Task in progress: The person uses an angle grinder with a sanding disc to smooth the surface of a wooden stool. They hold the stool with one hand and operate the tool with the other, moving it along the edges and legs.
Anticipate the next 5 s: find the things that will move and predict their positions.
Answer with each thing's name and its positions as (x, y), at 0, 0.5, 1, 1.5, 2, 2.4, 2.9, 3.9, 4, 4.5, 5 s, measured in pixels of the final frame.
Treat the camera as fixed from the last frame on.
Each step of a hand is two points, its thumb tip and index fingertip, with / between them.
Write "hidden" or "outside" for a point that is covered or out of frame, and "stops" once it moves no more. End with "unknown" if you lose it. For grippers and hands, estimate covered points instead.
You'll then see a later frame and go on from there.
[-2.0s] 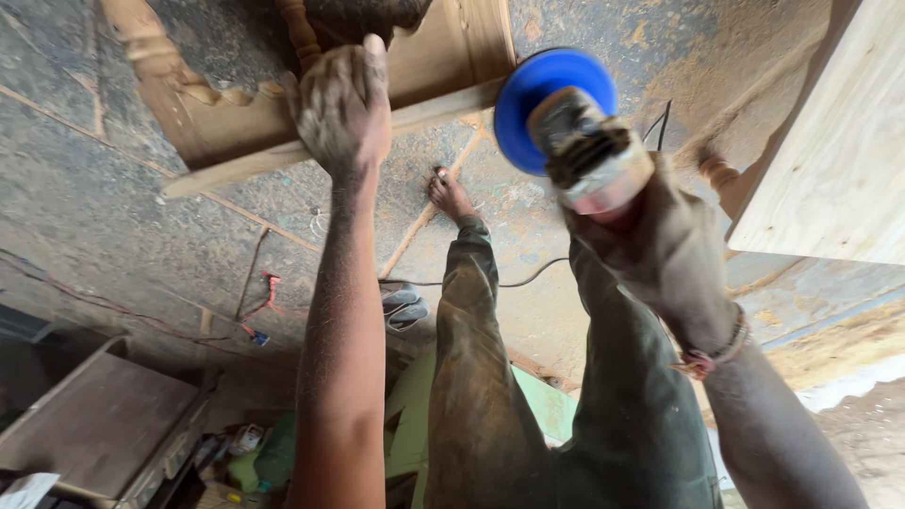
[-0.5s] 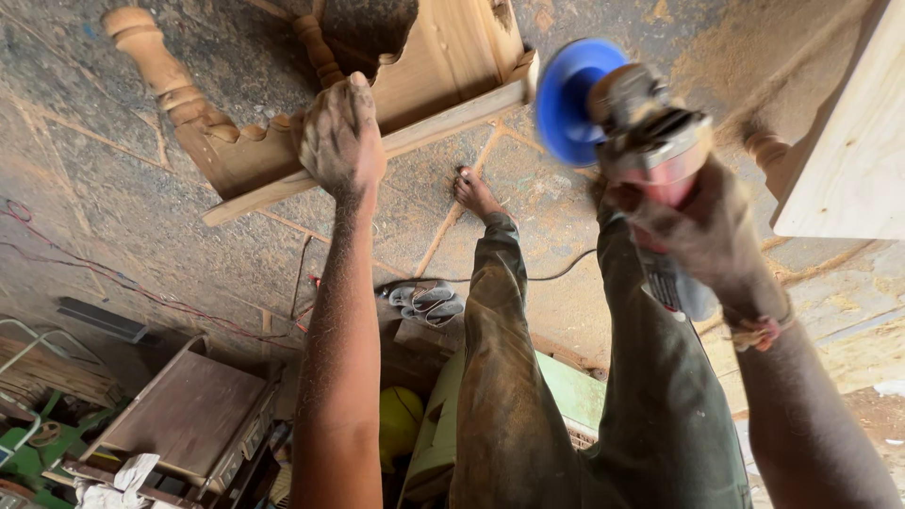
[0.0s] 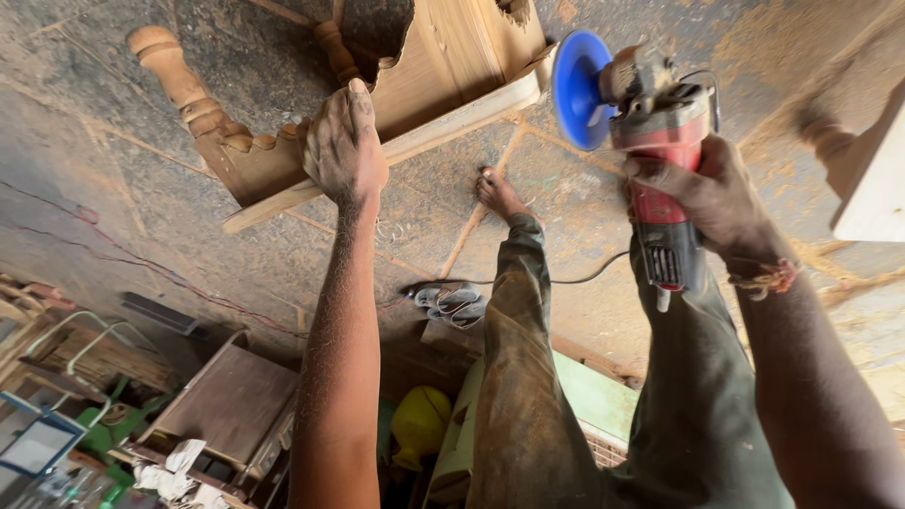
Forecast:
carved wooden stool: (368, 113) (372, 111) (375, 106) (385, 100) (396, 84) (449, 93) (431, 104) (344, 131) (344, 130) (353, 127) (350, 125)
red angle grinder with blue sanding disc: (658, 148) (637, 154) (664, 150) (644, 165) (672, 187) (707, 175) (722, 174) (543, 209) (540, 204) (627, 176) (638, 175)
left hand: (356, 84)/(347, 83) (353, 79)/(345, 84) (352, 80)/(336, 80) (350, 78)/(333, 81) (343, 70)/(321, 68) (494, 91)/(501, 45) (378, 53)/(363, 18) (347, 78)/(352, 114) (346, 77)/(349, 129) (340, 78)/(344, 138) (339, 77)/(344, 136)
right hand: (636, 176)/(631, 160) (629, 195)/(623, 171) (654, 175)/(635, 156) (631, 182)/(622, 170) (654, 201)/(651, 185) (678, 185)/(677, 171) (699, 180)/(698, 175) (547, 248)/(587, 192) (541, 246)/(586, 184) (602, 219)/(616, 194) (609, 217)/(624, 189)

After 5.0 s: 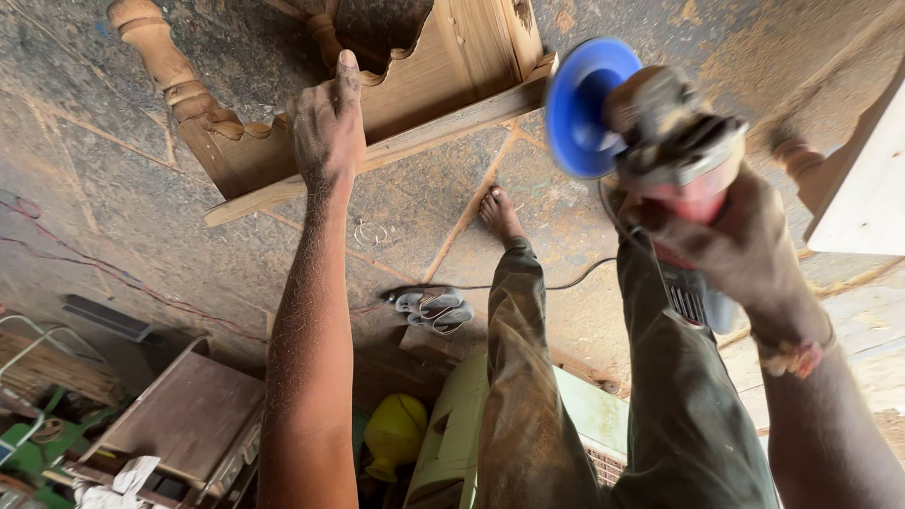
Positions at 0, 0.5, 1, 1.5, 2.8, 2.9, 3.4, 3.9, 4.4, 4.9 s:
carved wooden stool: (356, 110) (356, 109) (370, 110) (357, 108) (364, 114) (367, 115) (362, 112) (364, 113) (376, 109) (388, 100)
red angle grinder with blue sanding disc: (679, 163) (637, 173) (650, 144) (644, 188) (660, 169) (662, 168) (668, 170) (653, 172) (674, 161) (655, 160)
right hand: (646, 209)/(661, 179) (612, 214)/(655, 150) (639, 171)/(625, 157) (617, 232)/(643, 189) (633, 216)/(649, 182) (638, 208)/(640, 183) (630, 222)/(648, 184) (629, 218)/(658, 164) (651, 204)/(643, 176) (643, 190)/(631, 168)

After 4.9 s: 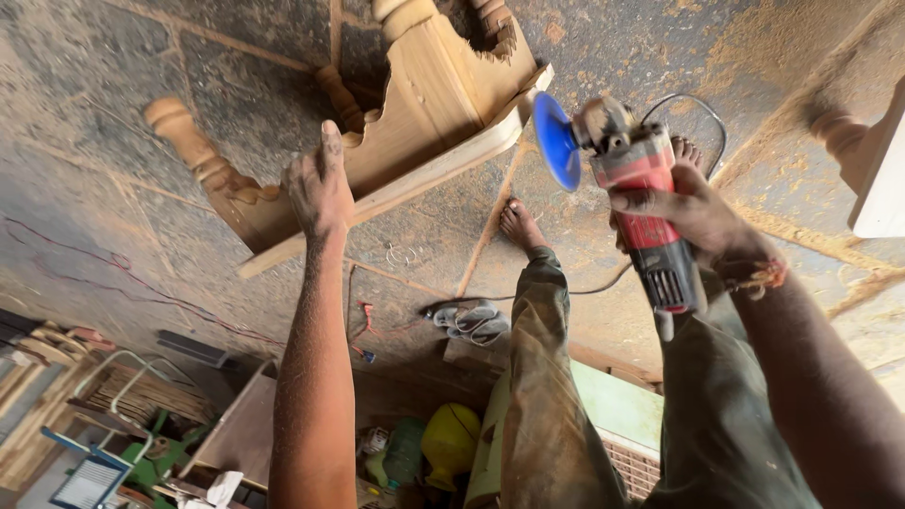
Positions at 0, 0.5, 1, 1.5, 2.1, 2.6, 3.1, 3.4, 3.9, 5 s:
carved wooden stool: (379, 148) (405, 114) (418, 164) (435, 131) (386, 168) (452, 156) (504, 56) (529, 154) (464, 198) (399, 242)
red angle grinder with blue sanding disc: (636, 177) (693, 195) (691, 199) (698, 187) (756, 196) (784, 321) (814, 352) (822, 362) (824, 372) (608, 299)
left hand: (330, 121)/(337, 176) (325, 104)/(320, 131) (450, 122)/(434, 87) (390, 181)/(374, 154) (280, 280)/(265, 271) (342, 299)/(312, 286) (443, 106)/(432, 126) (510, 159)/(505, 157) (485, 188)/(461, 195) (515, 362)/(528, 344)
right hand: (625, 209)/(616, 185) (666, 218)/(665, 196) (670, 205)/(672, 195) (672, 201)/(680, 189) (727, 216)/(723, 198) (761, 341)/(748, 322) (781, 367)/(771, 344) (786, 387)/(785, 347) (782, 387)/(784, 352) (581, 340)/(613, 303)

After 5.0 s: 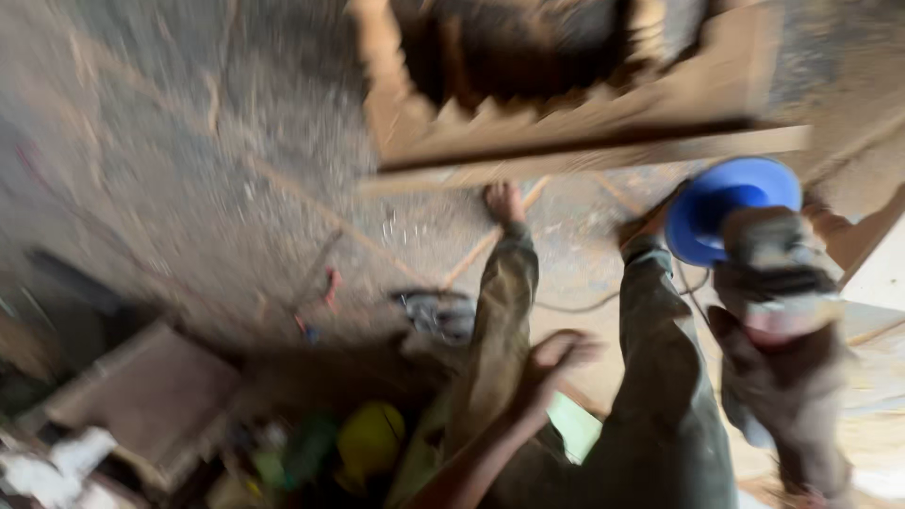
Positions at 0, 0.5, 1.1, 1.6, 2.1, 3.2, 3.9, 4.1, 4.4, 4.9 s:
red angle grinder with blue sanding disc: (771, 290) (440, 247) (560, 272) (574, 280) (686, 292) (505, 284) (771, 295) (819, 315) (584, 286) outside
left hand: (572, 343)/(579, 330) (470, 297)/(490, 261) (583, 329)/(592, 301) (568, 330)/(582, 308) (659, 355)/(669, 326) (564, 337)/(575, 311) (775, 359)/(780, 332) (792, 387)/(784, 349) (610, 350)/(628, 328) (806, 382)/(810, 364)
right hand: (723, 324)/(764, 296) (455, 288)/(468, 242) (531, 326)/(547, 297) (557, 316)/(584, 284) (639, 341)/(656, 312) (538, 334)/(546, 296) (728, 326)/(794, 317) (731, 347)/(787, 335) (629, 343)/(657, 301) (904, 375)/outside

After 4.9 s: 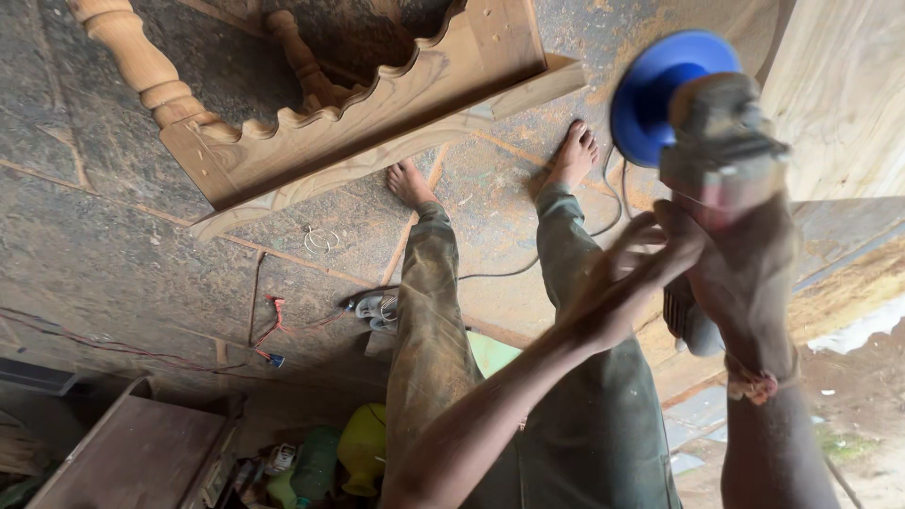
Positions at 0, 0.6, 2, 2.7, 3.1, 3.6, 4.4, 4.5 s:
carved wooden stool: (368, 120) (372, 100) (365, 96) (374, 107) (368, 101) (369, 96) stops
red angle grinder with blue sanding disc: (718, 170) (589, 155) (674, 133) (672, 135) (665, 141) (701, 132) (636, 142) (628, 141)
left hand: (620, 256)/(627, 239) (348, 59)/(340, 71) (344, 50)/(339, 80) (349, 66)/(343, 96) (346, 64)/(346, 102) (344, 66)/(343, 98) (348, 58)/(342, 89) (347, 57)/(341, 86)
right hand: (675, 223)/(736, 174) (588, 204)/(639, 144) (649, 168)/(652, 152) (646, 175)/(668, 126) (638, 187)/(669, 140) (659, 176)/(696, 128) (623, 190)/(666, 138) (622, 189)/(661, 135)

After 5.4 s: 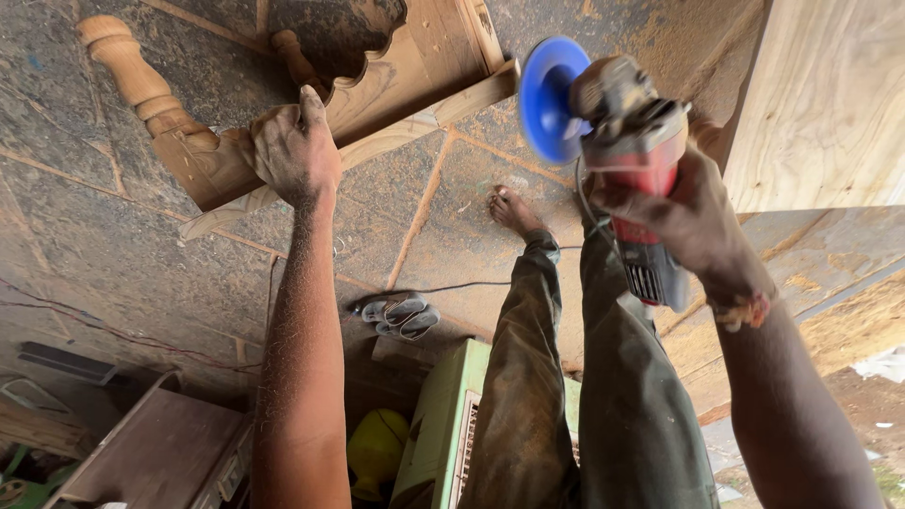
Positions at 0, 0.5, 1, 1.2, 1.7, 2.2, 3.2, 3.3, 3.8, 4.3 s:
red angle grinder with blue sanding disc: (632, 148) (608, 142) (633, 149) (592, 149) (604, 148) (613, 164) (538, 162) (574, 152) (630, 143) (540, 156)
left hand: (308, 91)/(310, 116) (307, 90)/(306, 111) (306, 91)/(306, 110) (307, 89)/(305, 109) (307, 90)/(304, 109) (310, 90)/(314, 116) (308, 85)/(313, 109) (305, 88)/(312, 114) (299, 80)/(295, 99) (296, 84)/(302, 112)
right hand: (605, 197)/(613, 166) (584, 194)/(608, 143) (606, 193)/(607, 163) (577, 203)/(600, 153) (580, 199)/(591, 167) (589, 213)/(609, 168) (541, 206)/(572, 156) (562, 196)/(588, 145) (616, 171)/(606, 155) (549, 220)/(592, 154)

